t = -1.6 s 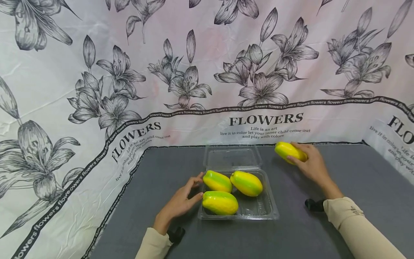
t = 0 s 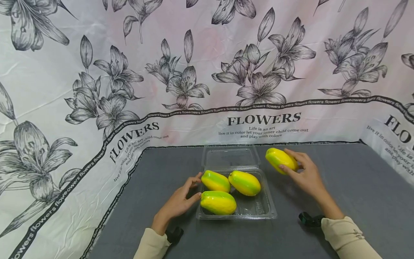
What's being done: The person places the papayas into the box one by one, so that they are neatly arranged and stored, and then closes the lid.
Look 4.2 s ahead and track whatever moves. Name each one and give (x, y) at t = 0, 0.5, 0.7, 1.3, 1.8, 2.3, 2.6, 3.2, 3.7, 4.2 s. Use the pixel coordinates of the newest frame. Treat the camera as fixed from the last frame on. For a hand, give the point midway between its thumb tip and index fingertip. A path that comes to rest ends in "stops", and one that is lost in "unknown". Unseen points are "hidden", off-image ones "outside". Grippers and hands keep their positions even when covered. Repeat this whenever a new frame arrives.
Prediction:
yellow-green papaya: (281, 160) (277, 162) (274, 162) (263, 169) (255, 176) (251, 185) (249, 189) (247, 197) (248, 200) (249, 201)
right hand: (284, 157) (280, 158) (278, 159) (267, 165) (259, 173) (254, 181) (251, 186) (248, 192) (250, 197) (251, 199)

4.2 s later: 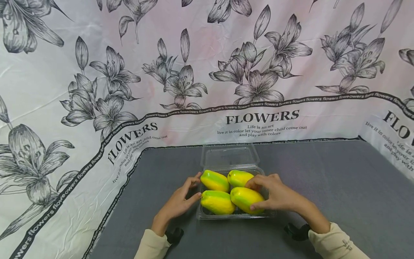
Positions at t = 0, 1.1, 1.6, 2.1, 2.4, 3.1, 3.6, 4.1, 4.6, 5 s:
right hand: (250, 198) (251, 193) (254, 181) (260, 173) (266, 166) (260, 158) (256, 156) (254, 155) (255, 153) (256, 150)

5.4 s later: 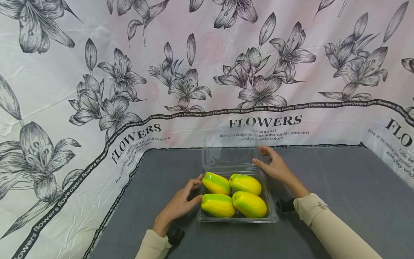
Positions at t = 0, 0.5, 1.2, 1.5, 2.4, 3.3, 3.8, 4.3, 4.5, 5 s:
clear plastic clamshell box: (235, 183) (236, 182) (236, 182) (236, 183) (236, 187) (237, 192) stops
right hand: (258, 153) (259, 153) (262, 157) (264, 161) (268, 171) (270, 179) stops

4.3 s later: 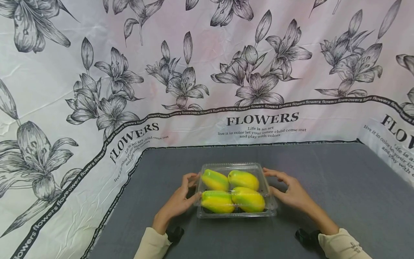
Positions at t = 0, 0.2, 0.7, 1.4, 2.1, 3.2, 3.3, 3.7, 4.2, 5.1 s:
yellow-green papaya: (248, 199) (248, 199) (248, 199) (249, 199) (247, 196) (247, 194) (248, 193) (247, 186) (246, 182) (245, 179)
clear plastic clamshell box: (235, 191) (235, 191) (235, 191) (234, 191) (233, 188) (234, 185) (234, 184) (234, 178) (233, 174) (232, 171)
left hand: (203, 184) (204, 184) (201, 182) (203, 184) (203, 185) (205, 193) (206, 192) (206, 183) stops

